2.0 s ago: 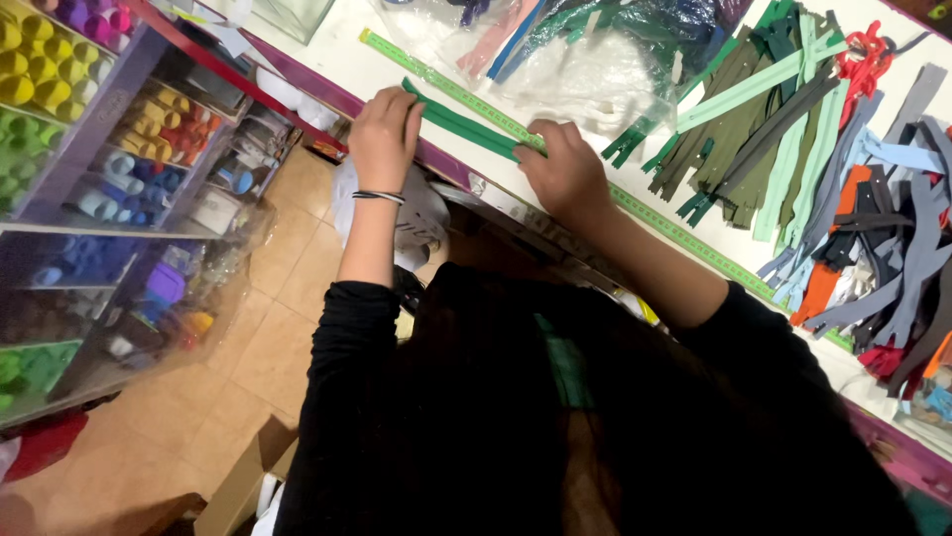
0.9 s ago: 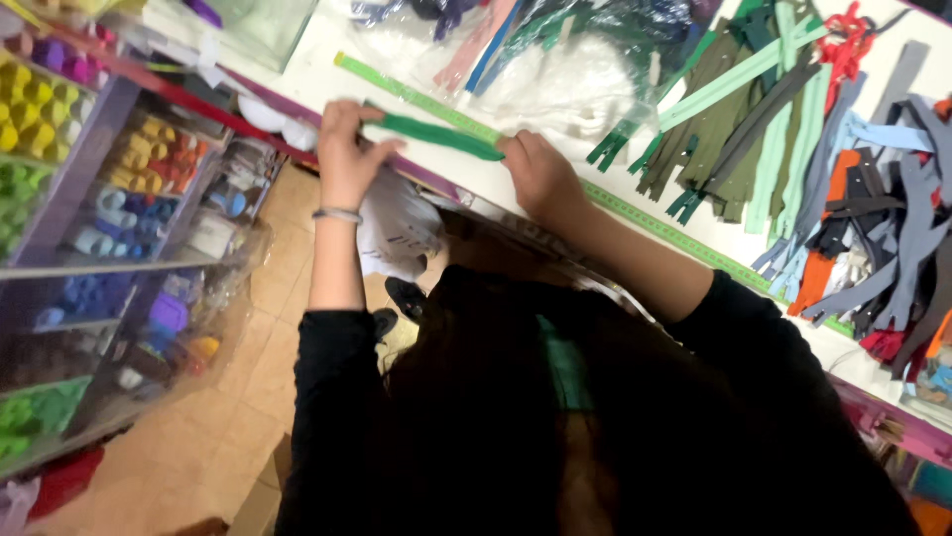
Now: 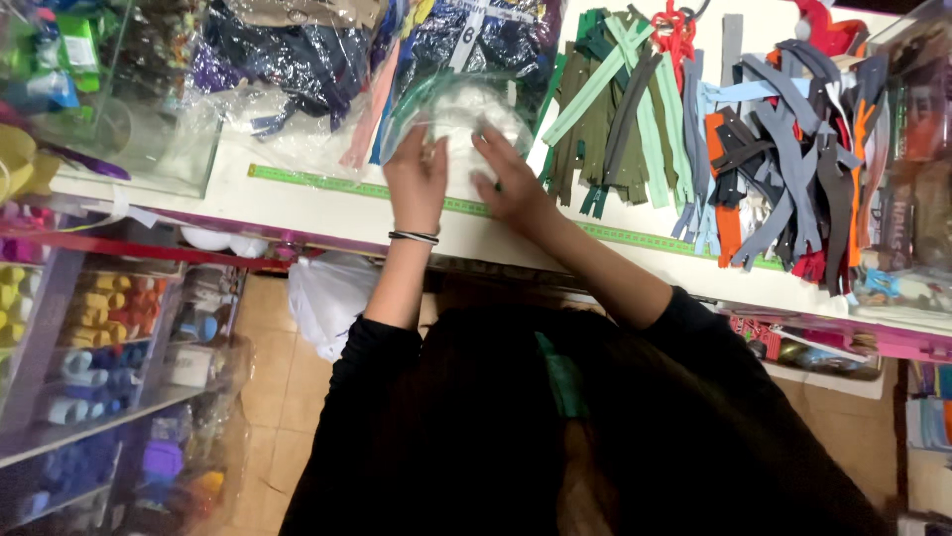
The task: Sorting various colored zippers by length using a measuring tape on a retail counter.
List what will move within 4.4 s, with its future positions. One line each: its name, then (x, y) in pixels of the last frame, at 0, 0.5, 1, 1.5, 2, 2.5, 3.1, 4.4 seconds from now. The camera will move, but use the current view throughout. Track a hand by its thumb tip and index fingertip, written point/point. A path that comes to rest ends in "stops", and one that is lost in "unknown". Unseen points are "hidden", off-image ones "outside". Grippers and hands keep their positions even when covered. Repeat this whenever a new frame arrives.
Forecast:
green zipper: (550, 98) (535, 136) (515, 196) (370, 203) (328, 204) (323, 204) (419, 138) hidden
left hand: (446, 140)/(433, 123) (507, 200)/(509, 186) (501, 196)/(503, 196) (324, 200)/(329, 225) (256, 197)/(247, 203) (251, 198)/(248, 209) (424, 200)/(413, 202) (555, 207)/(561, 184)
right hand: (475, 174)/(473, 133) (542, 192)/(542, 186) (522, 196)/(527, 196) (410, 234)/(412, 231) (412, 262)/(396, 250) (409, 250)/(391, 240) (454, 187)/(449, 158) (567, 187)/(566, 185)

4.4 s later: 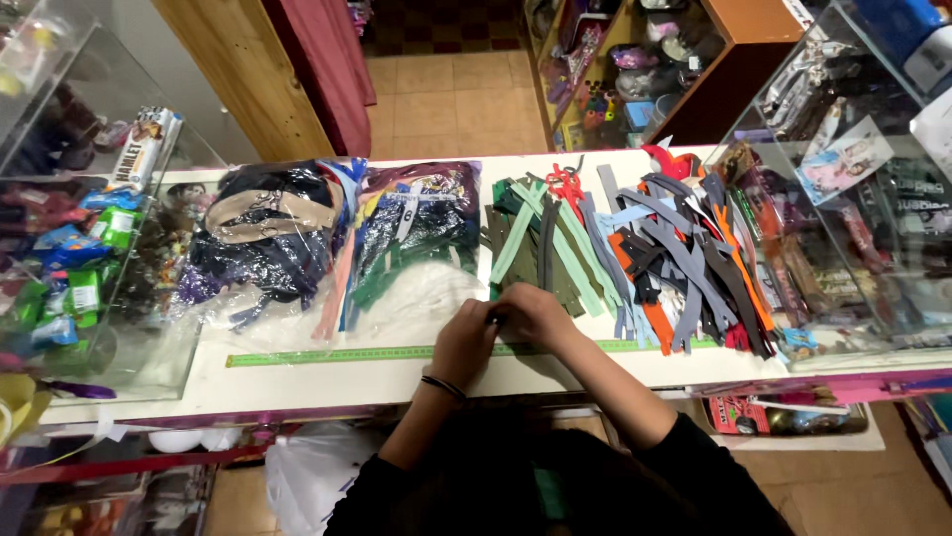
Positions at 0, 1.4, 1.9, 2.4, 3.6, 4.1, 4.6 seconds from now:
olive green zipper: (500, 283) (288, 371) (287, 370) (310, 370) (411, 295) (400, 275) hidden
left hand: (496, 328)/(495, 308) (224, 370)/(221, 379) (219, 362)/(216, 373) (250, 368)/(241, 389) (393, 330)/(386, 341) (394, 340)/(389, 324) (361, 334)/(366, 308)
right hand: (498, 310)/(495, 308) (379, 397)/(357, 384) (371, 400)/(350, 383) (364, 405)/(362, 367) (437, 305)/(431, 298) (419, 297)/(410, 286) (396, 280)/(404, 263)

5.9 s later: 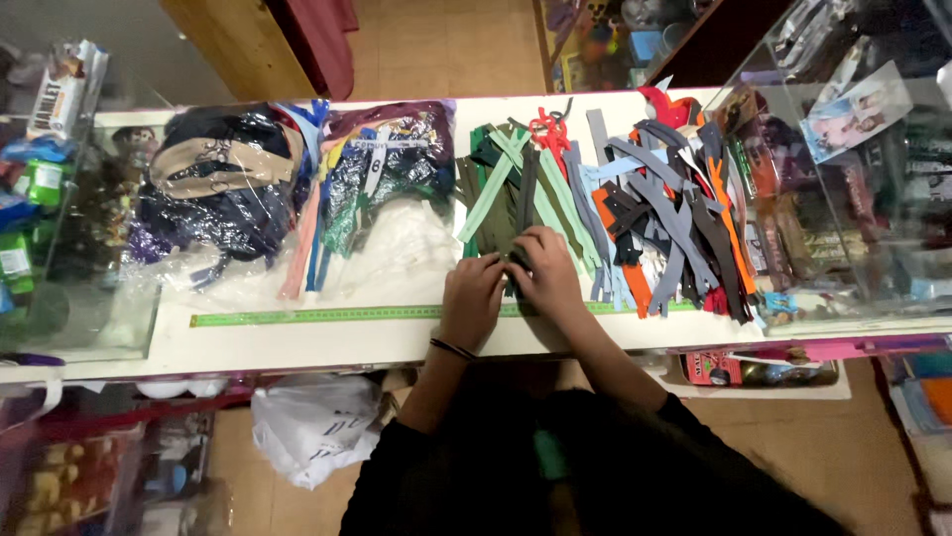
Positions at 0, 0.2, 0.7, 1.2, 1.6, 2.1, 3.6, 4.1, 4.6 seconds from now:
dark gray zipper: (527, 191) (526, 199) (472, 298) (358, 322) (323, 337) (269, 339) (387, 226) hidden hidden
left hand: (506, 280)/(504, 267) (510, 279)/(509, 269) (463, 288)/(465, 276) (315, 332)/(302, 329) (249, 348)/(231, 339) (196, 338)/(158, 338) (379, 276)/(368, 279) (383, 310)/(382, 304) (444, 310)/(448, 305)
right hand: (511, 267)/(515, 243) (523, 258)/(527, 242) (500, 326)/(495, 321) (421, 341)/(411, 330) (387, 358)/(382, 351) (339, 396)/(329, 354) (398, 270)/(388, 267) (483, 260)/(487, 245) (495, 265)/(505, 256)

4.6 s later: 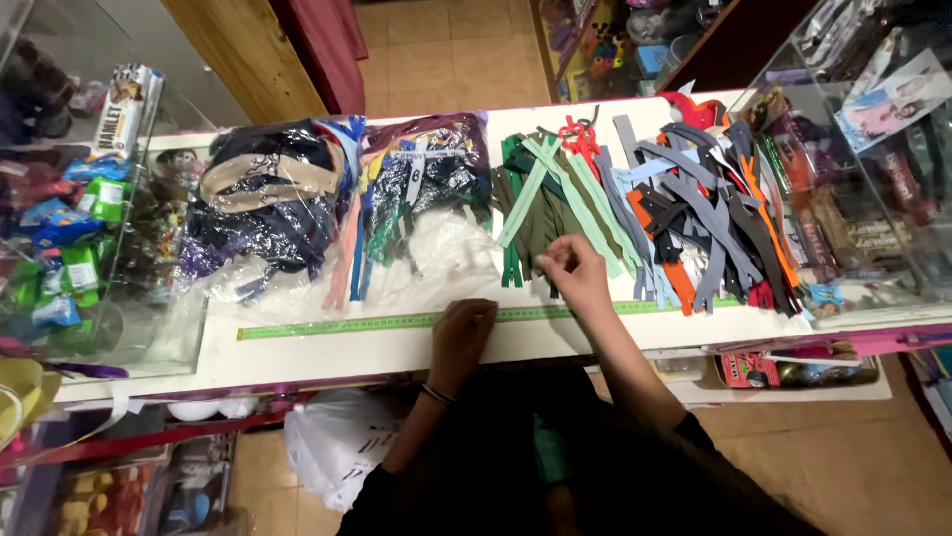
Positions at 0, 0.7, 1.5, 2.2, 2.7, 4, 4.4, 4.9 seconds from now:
olive green zipper: (547, 238) (396, 341) (336, 348) (302, 346) (294, 341) (433, 226) (439, 224) hidden
left hand: (491, 308)/(494, 303) (376, 338)/(346, 326) (269, 360)/(279, 344) (252, 370)/(247, 348) (249, 369)/(238, 343) (430, 263)/(416, 271) (426, 263)/(434, 254) (456, 253)/(441, 224)
right hand: (537, 262)/(547, 253) (446, 364)/(447, 353) (401, 343)/(397, 343) (394, 383)/(375, 355) (397, 383)/(368, 353) (447, 289)/(447, 251) (440, 278)/(455, 238) (456, 294)/(460, 254)

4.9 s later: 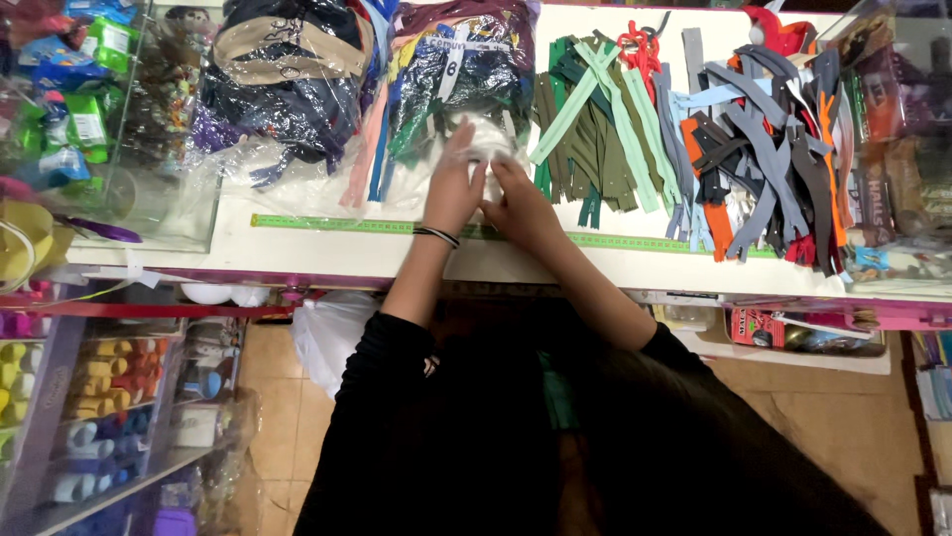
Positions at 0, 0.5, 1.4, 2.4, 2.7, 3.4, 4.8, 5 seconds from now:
dark olive zipper: hidden hidden (465, 203) (314, 245) (307, 240) (297, 237) (455, 115) hidden
left hand: (485, 165)/(474, 129) (459, 158)/(447, 134) (443, 224)/(444, 221) (280, 267)/(261, 249) (273, 252)/(244, 241) (286, 244)/(260, 231) (460, 161)/(421, 127) (480, 193)/(453, 157)
right hand: (480, 209)/(489, 166) (510, 200)/(499, 182) (498, 226)/(489, 214) (406, 285)/(385, 253) (404, 291)/(379, 251) (402, 293)/(382, 252) (521, 216)/(518, 208) (523, 223)/(520, 216)

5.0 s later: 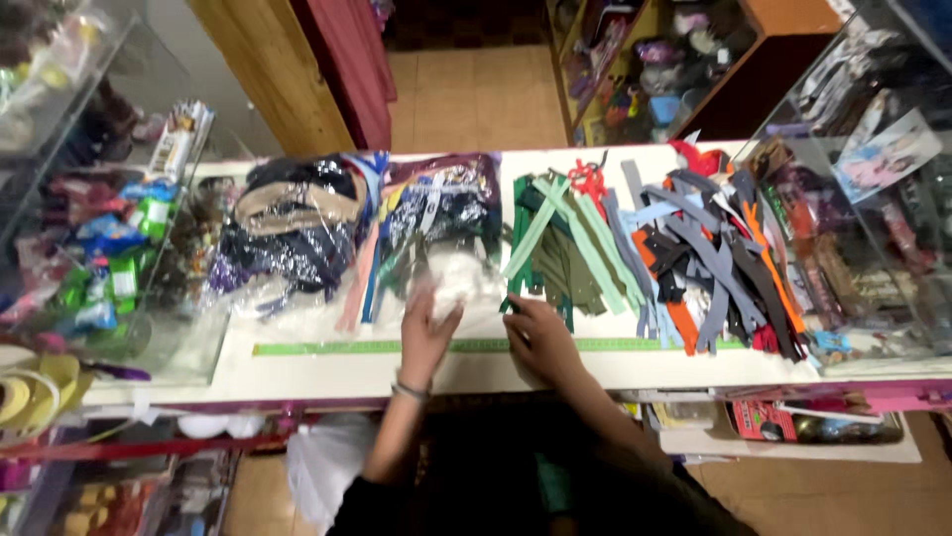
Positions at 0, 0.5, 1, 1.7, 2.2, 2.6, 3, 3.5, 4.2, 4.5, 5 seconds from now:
green zipper: (518, 250) (509, 291) (404, 378) (327, 355) (316, 354) (366, 339) (455, 264) (445, 232) stops
mint green zipper: (535, 231) (535, 231) (535, 231) (535, 231) (535, 231) (535, 231) (535, 231) (535, 231) (531, 250) (490, 335) (416, 343)
mint green zipper: (565, 220) (565, 220) (565, 220) (565, 220) (565, 220) (565, 220) (565, 220) (565, 220) (565, 220) (546, 288) (456, 316)
left hand: (466, 305)/(441, 276) (481, 342)/(484, 328) (335, 373)/(336, 366) (264, 364)/(259, 357) (260, 359)/(248, 358) (326, 368)/(317, 380) (448, 316)/(448, 310) (470, 326)/(475, 319) (503, 310)/(519, 311) (486, 314)/(489, 307) (365, 343)/(360, 336)
right hand: (508, 328)/(505, 321) (501, 346)/(488, 334) (480, 377)/(467, 359) (398, 421)/(374, 386) (399, 415)/(370, 379) (404, 383)/(405, 378) (467, 306)/(465, 301) (527, 285)/(515, 285) (525, 304)/(517, 297) (507, 386)/(499, 384) (476, 343)/(470, 341)

